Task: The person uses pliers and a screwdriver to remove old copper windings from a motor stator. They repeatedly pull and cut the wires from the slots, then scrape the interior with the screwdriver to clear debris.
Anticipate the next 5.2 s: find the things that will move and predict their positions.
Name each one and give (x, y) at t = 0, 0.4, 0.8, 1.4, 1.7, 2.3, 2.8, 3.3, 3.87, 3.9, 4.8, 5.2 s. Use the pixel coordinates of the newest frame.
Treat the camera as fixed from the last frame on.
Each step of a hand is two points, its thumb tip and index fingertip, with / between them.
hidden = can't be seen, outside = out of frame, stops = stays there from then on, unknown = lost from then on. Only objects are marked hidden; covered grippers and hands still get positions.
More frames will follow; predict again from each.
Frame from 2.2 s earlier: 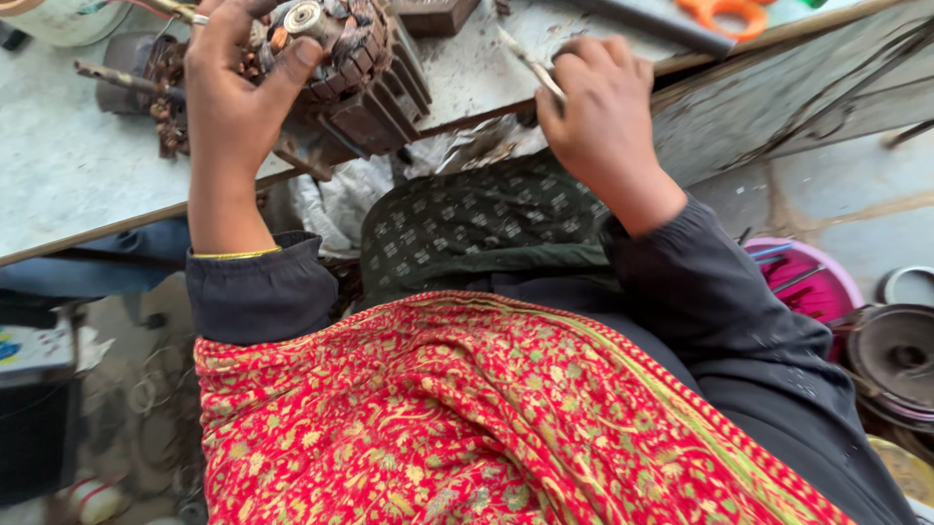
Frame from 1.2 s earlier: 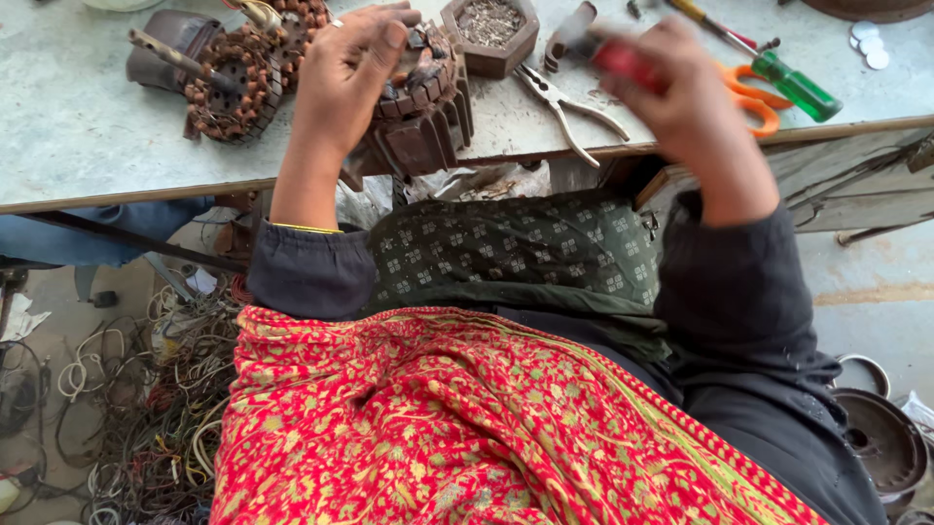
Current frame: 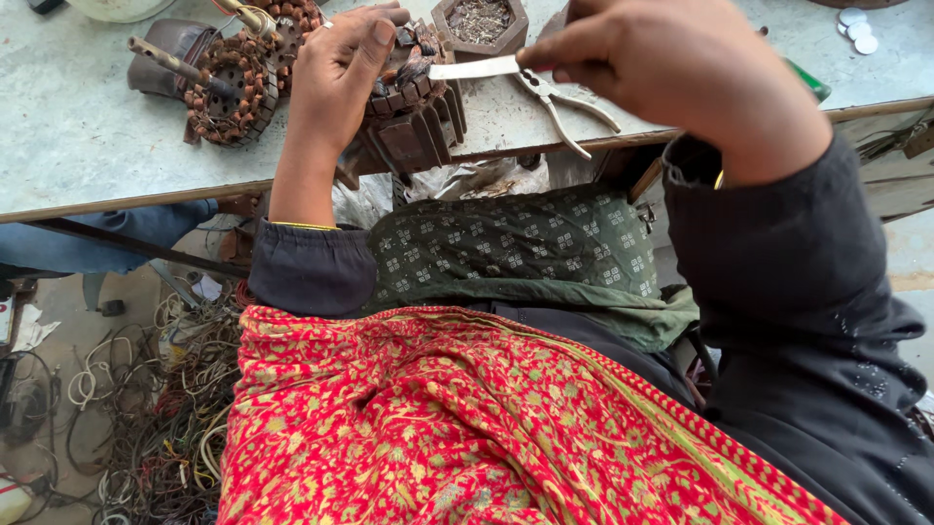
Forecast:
metal long-nose pliers: (559, 105) (559, 105) (559, 105) (559, 105) (559, 105) (559, 105) (559, 105) (559, 105) (559, 105) (559, 105) (480, 141) (387, 147)
red-handled knife: (511, 64) (530, 53) (502, 67) (493, 109) (511, 100) (487, 92) (472, 82) (461, 110) (586, 33) (597, 23) (615, 28) (615, 28)
right hand: (558, 78)/(534, 58) (558, 60)/(534, 44) (535, 81)/(507, 61) (532, 163)/(499, 116) (571, 145)/(520, 103) (542, 118)/(502, 84) (544, 94)/(498, 76) (494, 173)/(474, 116) (615, 78)/(604, 41) (621, 61)/(614, 24) (546, 142)/(540, 125) (511, 116)/(497, 127)

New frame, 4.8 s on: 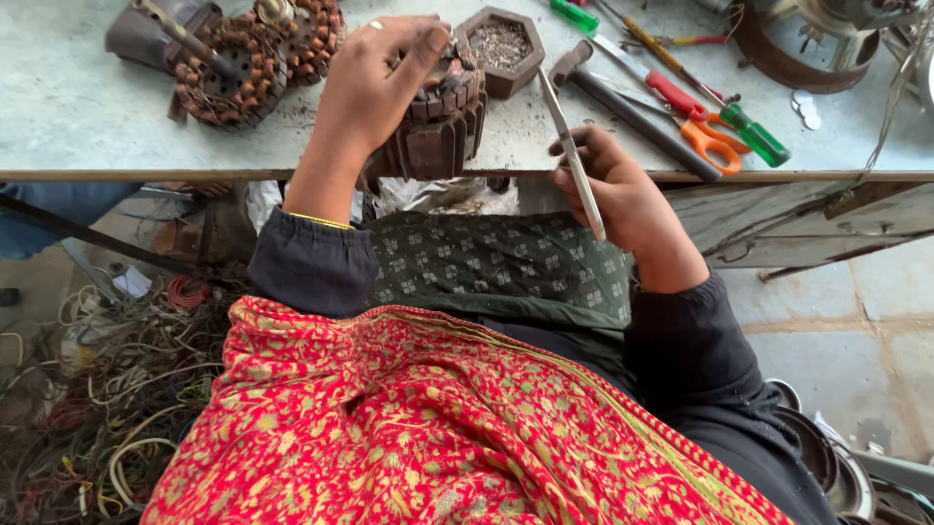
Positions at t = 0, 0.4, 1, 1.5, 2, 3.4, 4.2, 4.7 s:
motor stator with old copper windings: (442, 79) (438, 79) (430, 81) (435, 83) (435, 81) (426, 92) (415, 88) (417, 91)
metal long-nose pliers: (571, 150) (529, 135) (507, 125) (508, 117) (486, 113) (482, 133) (463, 128) (449, 136)
left hand: (437, 53)/(435, 34) (441, 47)/(435, 31) (441, 48)/(438, 33) (444, 43)/(441, 36) (442, 41)/(433, 24) (435, 26)/(429, 24) (441, 34)/(425, 34) (435, 36)/(426, 33)
right hand: (565, 169)/(558, 153) (551, 139)/(530, 147) (532, 132)/(521, 144) (532, 121)/(524, 137) (491, 113)/(495, 141) (494, 159)/(499, 169) (466, 166)/(467, 166) (457, 164)/(454, 170)

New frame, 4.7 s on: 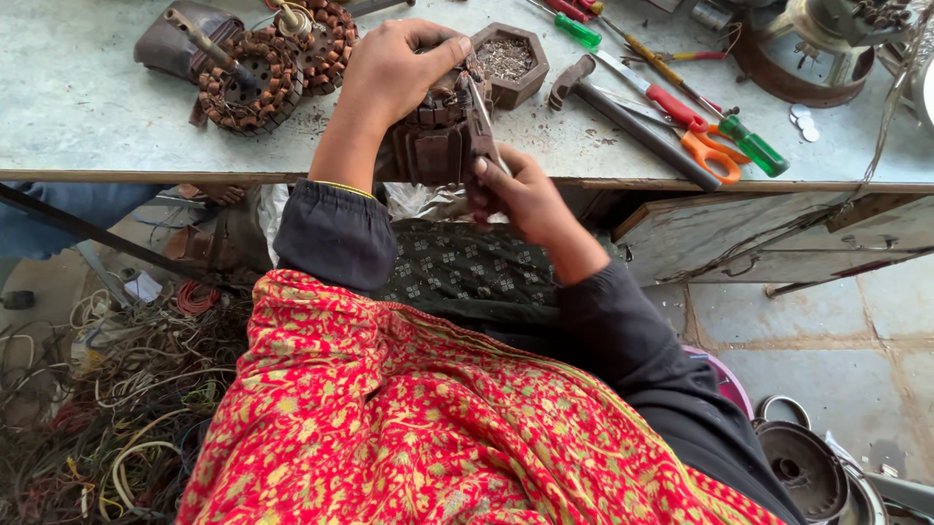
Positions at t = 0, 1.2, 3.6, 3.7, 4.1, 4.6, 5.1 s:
metal long-nose pliers: (482, 131) (502, 127) (502, 103) (497, 102) (498, 98) (526, 126) (494, 134)
right hand: (478, 167)/(474, 173) (499, 159)/(489, 146) (532, 132)/(533, 118) (531, 138)/(535, 126) (534, 123)/(544, 115) (521, 153)/(541, 166) (485, 156)/(481, 179)

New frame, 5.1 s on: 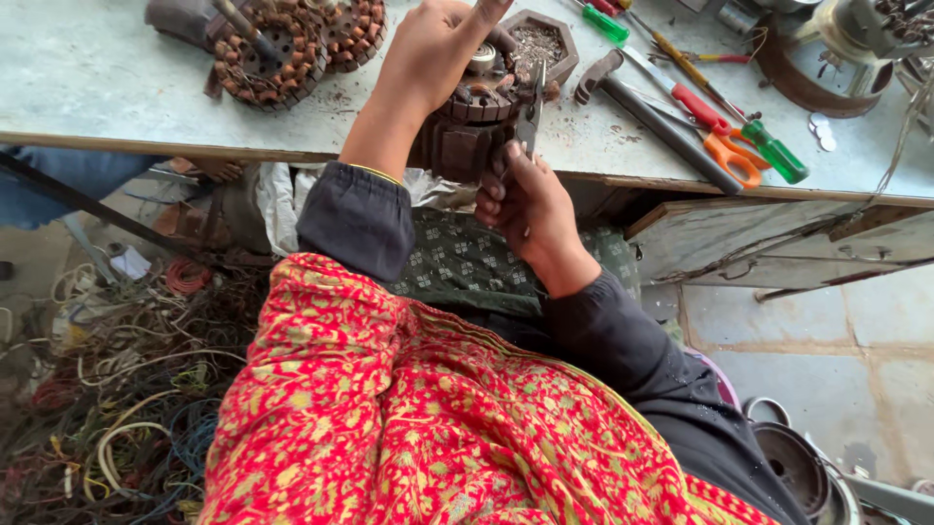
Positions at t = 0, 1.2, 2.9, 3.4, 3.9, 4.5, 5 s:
motor stator with old copper windings: (483, 80) (483, 78) (478, 75) (470, 70) (470, 70) (476, 62) (490, 69)
metal long-nose pliers: (527, 124) (547, 76) (540, 109) (547, 98) (545, 94) (540, 80) (544, 82)
left hand: (503, 5)/(496, 50) (523, 140)/(500, 21) (523, 112)/(484, 32) (546, 189)/(558, 174) (533, 194)/(552, 162) (522, 87)/(468, 19) (486, 51)/(471, 41)
right hand: (516, 146)/(509, 170) (557, 105)/(576, 103) (543, 125)/(556, 116) (542, 129)/(564, 102) (555, 168)/(583, 98) (568, 115)/(580, 81) (577, 120)/(583, 105)

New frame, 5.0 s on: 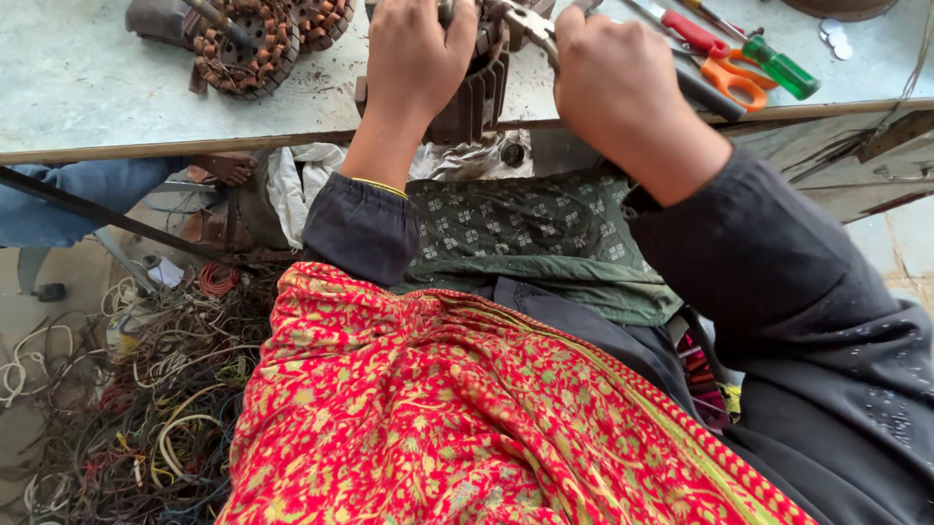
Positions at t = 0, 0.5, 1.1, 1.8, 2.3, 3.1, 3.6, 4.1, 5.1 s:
motor stator with old copper windings: (474, 22) (476, 21) (478, 20) (488, 28) (480, 1) (485, 35) (476, 33) (479, 43) (489, 37)
metal long-nose pliers: (534, 26) (512, 9) (558, 20) (554, 20) outside (542, 49) (541, 56) (540, 51) (534, 14)
right hand: (576, 63)/(581, 46) (557, 45)/(566, 27) (594, 41)/(602, 30) (576, 45)/(588, 24) (575, 22)/(585, 9) (581, 81)/(584, 66) (574, 99)/(583, 81) (553, 78)/(574, 29) (611, 42)/(613, 28)

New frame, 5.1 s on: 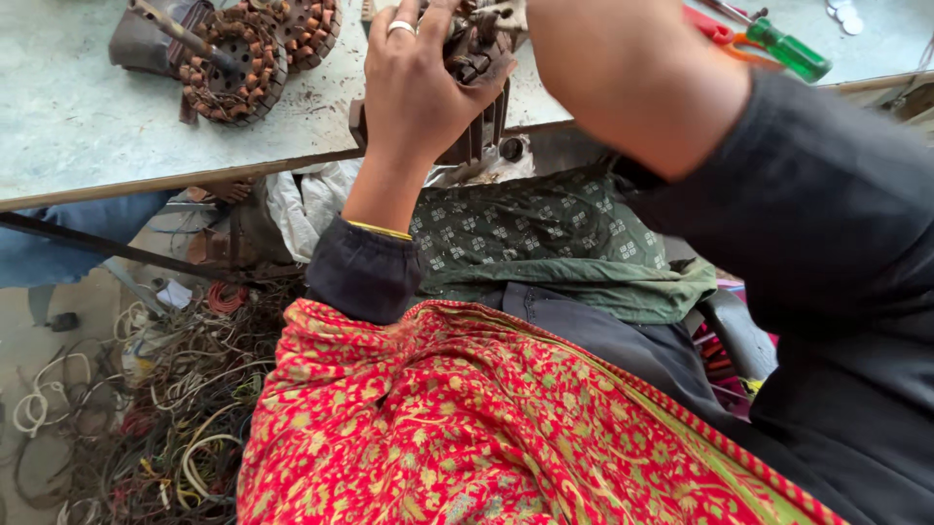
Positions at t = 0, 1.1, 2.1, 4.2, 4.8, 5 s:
motor stator with old copper windings: (467, 41) (458, 46) (483, 29) hidden (477, 27) (471, 17)
metal long-nose pliers: (509, 16) (518, 76) (551, 39) (546, 53) (526, 27) (522, 15)
left hand: (508, 62)/outside (508, 81)/outside (526, 72)/outside unknown
right hand: (592, 39)/(594, 25) (510, 136)/(529, 103) (552, 77)/(580, 69) (562, 112)/(580, 34) (553, 99)/(567, 43) (549, 106)/(563, 46)

